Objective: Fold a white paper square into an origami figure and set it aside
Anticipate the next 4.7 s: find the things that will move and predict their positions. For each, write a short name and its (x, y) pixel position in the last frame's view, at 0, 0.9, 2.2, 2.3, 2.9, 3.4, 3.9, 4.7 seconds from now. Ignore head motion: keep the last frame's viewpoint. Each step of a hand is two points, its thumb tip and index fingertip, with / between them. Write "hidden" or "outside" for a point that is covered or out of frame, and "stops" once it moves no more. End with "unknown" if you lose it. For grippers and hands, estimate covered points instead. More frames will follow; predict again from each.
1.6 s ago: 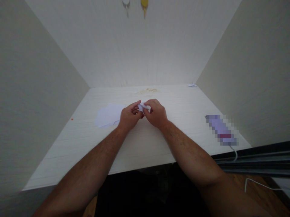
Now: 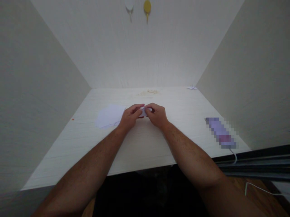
left hand: (143, 111)/(144, 106) (144, 111)/(143, 108) (143, 110)/(143, 112) (143, 110)/(143, 112) (142, 108)/(143, 109) stops

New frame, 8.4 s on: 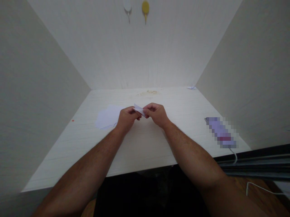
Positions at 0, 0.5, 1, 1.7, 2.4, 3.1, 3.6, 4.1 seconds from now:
left hand: (141, 113)/(141, 113) (142, 114)/(142, 110) (140, 111)/(140, 112) (140, 110)/(139, 110) (138, 108)/(139, 107) (139, 108)/(139, 109) (141, 108)/(141, 110) (141, 109)/(139, 112)

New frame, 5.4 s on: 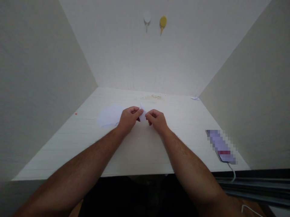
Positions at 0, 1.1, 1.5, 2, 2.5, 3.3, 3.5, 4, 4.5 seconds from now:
folded white origami paper: (142, 113) (146, 116) (146, 118) (147, 120) (148, 120) (148, 116) stops
left hand: (144, 110)/(142, 113) (148, 116)/(148, 114) (148, 118)/(149, 116) (148, 119)/(150, 113) (149, 121)/(151, 112) (149, 118)/(145, 121) (150, 118)/(147, 120) (149, 117)/(148, 120) (148, 115)/(145, 118)
right hand: (145, 115)/(148, 118) (147, 113)/(149, 116) (148, 113)/(150, 115) (148, 112)/(150, 114) (150, 112)/(150, 115) (149, 111)/(152, 116) (150, 110)/(152, 115) (151, 110)/(153, 113) (146, 114)/(148, 114)

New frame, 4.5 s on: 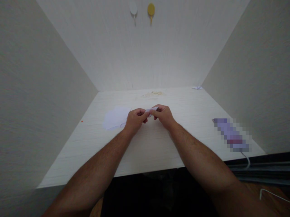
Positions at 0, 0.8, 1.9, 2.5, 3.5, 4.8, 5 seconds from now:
left hand: (151, 112)/(148, 116) (150, 113)/(147, 112) (147, 111)/(144, 112) (146, 111)/(143, 113) (148, 111)/(144, 114) stops

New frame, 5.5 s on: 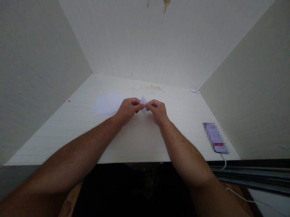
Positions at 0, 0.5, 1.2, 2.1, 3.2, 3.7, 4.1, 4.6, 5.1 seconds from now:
folded white origami paper: (144, 105) (143, 100) (140, 101) (142, 99) (146, 103) (145, 103) (143, 103) (142, 103) (141, 103)
right hand: (145, 104)/(147, 107) (144, 103)/(146, 107) (141, 108)/(142, 112) (143, 106)/(145, 111) (148, 102)/(151, 103) (147, 103)/(150, 103) (145, 105)/(148, 103) stops

